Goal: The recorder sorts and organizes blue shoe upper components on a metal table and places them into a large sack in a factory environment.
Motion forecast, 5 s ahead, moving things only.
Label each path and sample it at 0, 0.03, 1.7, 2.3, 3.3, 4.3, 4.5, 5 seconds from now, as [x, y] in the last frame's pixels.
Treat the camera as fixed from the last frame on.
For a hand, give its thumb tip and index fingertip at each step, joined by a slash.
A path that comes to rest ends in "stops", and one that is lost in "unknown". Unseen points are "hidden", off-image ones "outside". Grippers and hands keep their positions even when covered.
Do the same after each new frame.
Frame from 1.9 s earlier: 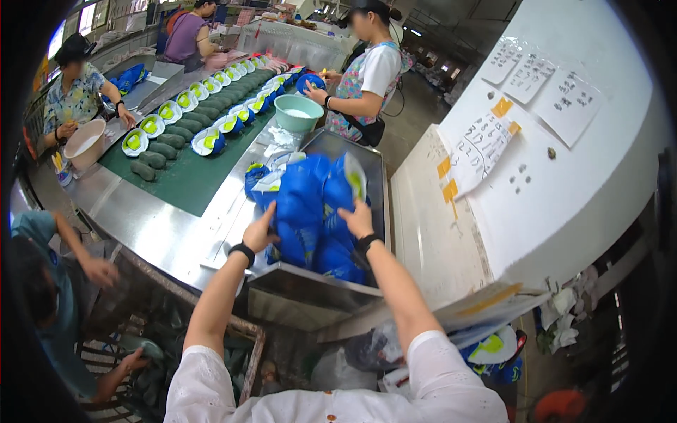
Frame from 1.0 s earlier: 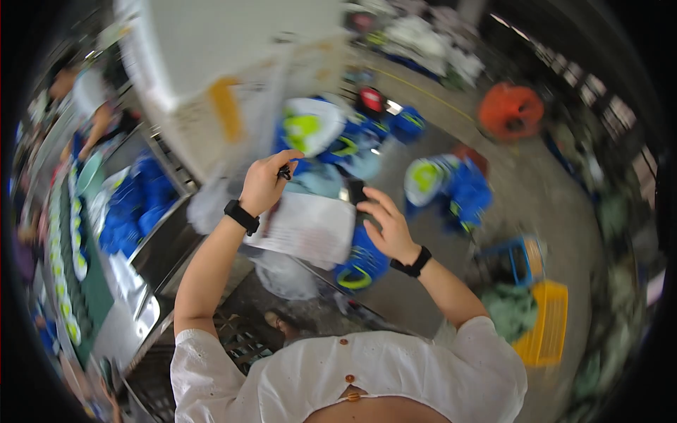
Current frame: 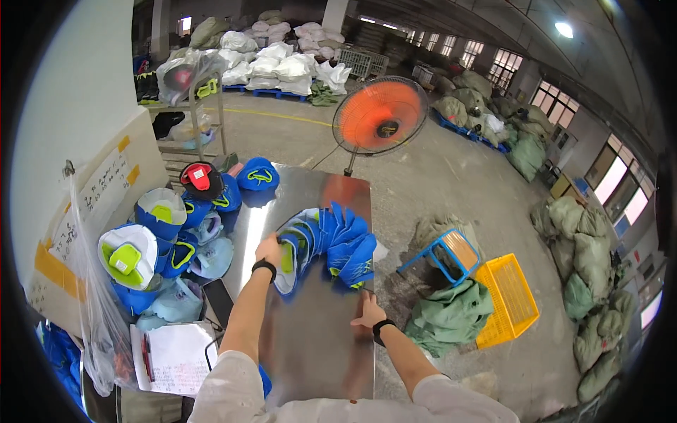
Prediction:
strung stack of blue shoe uppers: [323, 241] [323, 241] outside hidden hidden hidden hidden hidden
left hand: [279, 244]/[277, 238] [280, 245]/[278, 239] outside unknown
right hand: [353, 327]/[366, 293] [353, 324]/[366, 292] outside unknown

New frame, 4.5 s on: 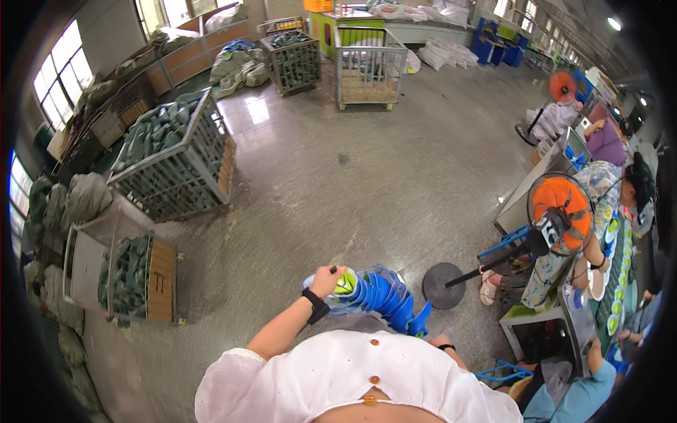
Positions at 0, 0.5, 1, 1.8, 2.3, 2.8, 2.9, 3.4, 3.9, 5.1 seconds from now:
strung stack of blue shoe uppers: [376, 294] [374, 211] [449, 121] [539, 108] [594, 149] [584, 175] [584, 176] [584, 176] [584, 176] hidden
bunch of black cords: hidden hidden hidden [519, 104] [585, 129] [588, 154] [586, 147] [485, 136] [457, 148] [414, 370]
black tie cord: [444, 288] [476, 188] [488, 117] [547, 127] [594, 152] [571, 169] [566, 158] [482, 132] [435, 148] [410, 365]
left hand: [343, 268]/[343, 273] [335, 237]/[324, 240] [417, 107]/[417, 111] [521, 96]/[520, 99] [589, 128]/[587, 132] [589, 154]/[589, 156] [587, 148]/[587, 149] [487, 134]/[484, 137] [453, 142]/[450, 149] [420, 388]/[411, 387]
right hand: [425, 342]/[433, 344] [407, 204]/[411, 211] [490, 116]/[485, 123] [557, 135]/[551, 130] [598, 154]/[593, 154] [567, 163]/[567, 167] [563, 148]/[562, 153] [481, 127]/[478, 125] [413, 148]/[416, 150] [401, 372]/[405, 360]

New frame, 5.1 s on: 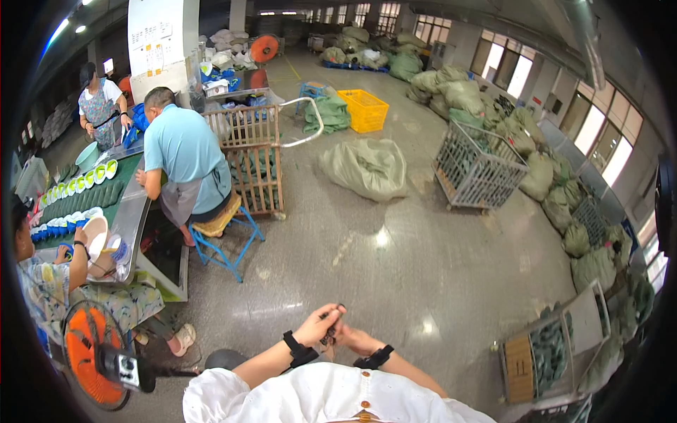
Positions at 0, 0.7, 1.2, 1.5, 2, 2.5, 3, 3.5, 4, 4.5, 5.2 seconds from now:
bunch of black cords: [331, 330] [373, 219] [327, 200] [332, 187] [356, 190] [375, 170] [370, 183] [364, 176] [358, 168] [351, 159] [353, 145]
black tie cord: [334, 336] [378, 216] hidden hidden hidden hidden hidden hidden hidden hidden hidden
large pale green woven sack: [365, 169] [365, 169] [365, 169] [365, 169] [369, 162] [373, 159] [379, 158] [377, 154] [373, 148] stops
long bundle of blue shoe uppers: hidden hidden hidden hidden hidden hidden [378, 181] [378, 181] [373, 183] [365, 163] [367, 145]
ring bundle of blue shoe uppers: hidden hidden hidden hidden hidden [382, 161] [382, 161] [382, 161] [382, 161] [376, 162] [381, 139]
left hand: [337, 312]/[344, 316] [380, 221]/[379, 229] [329, 201]/[328, 204] [331, 188]/[328, 187] [357, 189]/[355, 190] [373, 171]/[373, 169] [367, 183]/[367, 183] [352, 178]/[352, 178] [357, 190]/[353, 190] [357, 159]/[354, 166] [358, 145]/[353, 149]
right hand: [341, 331]/[331, 339] [380, 211]/[378, 215] [386, 193]/[387, 196] [395, 181]/[396, 185] [383, 177]/[380, 178] [405, 179]/[405, 181] [416, 190]/[419, 192] [409, 202]/[411, 206] [391, 184]/[390, 183] [371, 177]/[368, 176] [382, 156]/[382, 158]

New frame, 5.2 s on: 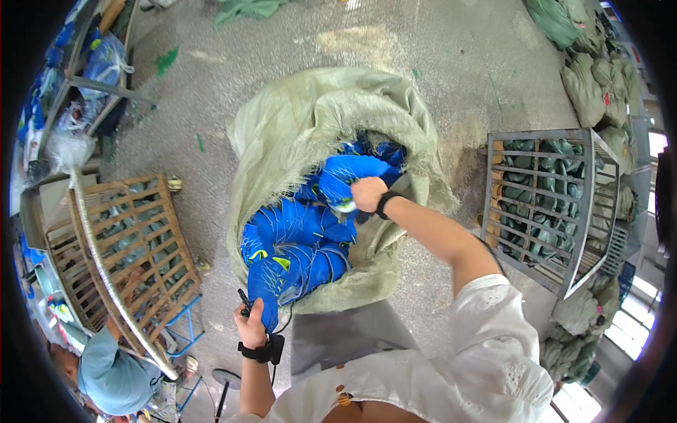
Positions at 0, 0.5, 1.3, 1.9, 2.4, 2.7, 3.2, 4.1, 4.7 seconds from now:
bunch of black cords: [244, 304] [316, 265] hidden hidden hidden hidden hidden [105, 61] hidden
long bundle of blue shoe uppers: [294, 249] [332, 266] hidden hidden hidden hidden [73, 75] [132, 77] [132, 77]
ring bundle of blue shoe uppers: [358, 171] [499, 275] [441, 215] [188, 26] outside outside hidden [101, 8] hidden
left hand: [257, 299]/[250, 300] [342, 268]/[343, 256] unknown
right hand: [359, 197]/[361, 197] [532, 279]/[528, 261] [593, 214]/[586, 213] outside outside outside unknown

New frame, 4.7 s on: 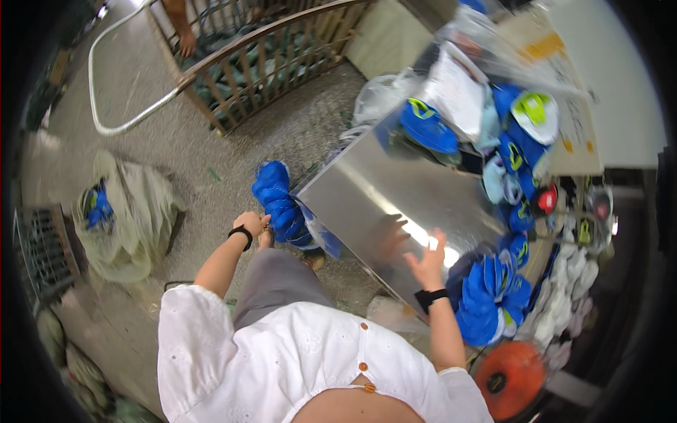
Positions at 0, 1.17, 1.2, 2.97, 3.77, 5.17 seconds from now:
bunch of black cords: hidden hidden hidden [409, 247] [361, 236] hidden
long bundle of blue shoe uppers: [280, 206] [252, 226] [250, 228] [471, 262] [472, 252] [477, 257]
left hand: [269, 216]/[258, 223] [240, 241]/[230, 237] [236, 243]/[226, 240] [413, 250]/[429, 244] [375, 232]/[375, 216] [474, 187]/[480, 191]
right hand: [414, 259]/[432, 235] [353, 250]/[376, 213] [353, 248]/[377, 214] [333, 307]/[353, 300] [428, 287]/[428, 276] [475, 258]/[475, 257]

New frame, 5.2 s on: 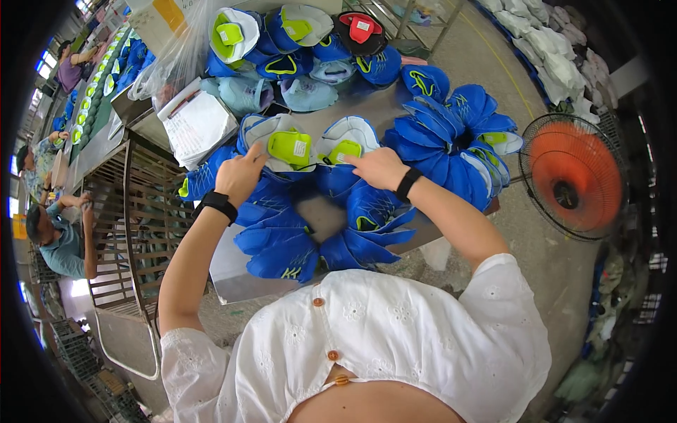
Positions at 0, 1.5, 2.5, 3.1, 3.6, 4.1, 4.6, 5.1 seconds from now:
bunch of black cords: hidden [293, 186] [301, 147] hidden hidden hidden [263, 286] [246, 272]
long bundle of blue shoe uppers: [312, 206] [302, 201] [301, 209] [307, 202] [302, 198] [305, 203] [297, 210] [296, 212]
black tie cord: [313, 164] [308, 179] [311, 136] [367, 121] [455, 122] hidden hidden hidden
left hand: [253, 168]/[263, 159] [300, 192]/[299, 184] [307, 149]/[304, 147] [360, 158]/[360, 140] [361, 144]/[355, 142] [344, 164]/[342, 151] [273, 281]/[236, 260] [246, 260]/[234, 253]
right hand: [360, 174]/[362, 170] [309, 173]/[314, 168] [318, 156]/[322, 154] [364, 116]/[360, 132] [465, 139]/[459, 129] [440, 174]/[447, 166] [318, 245]/[316, 213] [332, 275]/[330, 268]

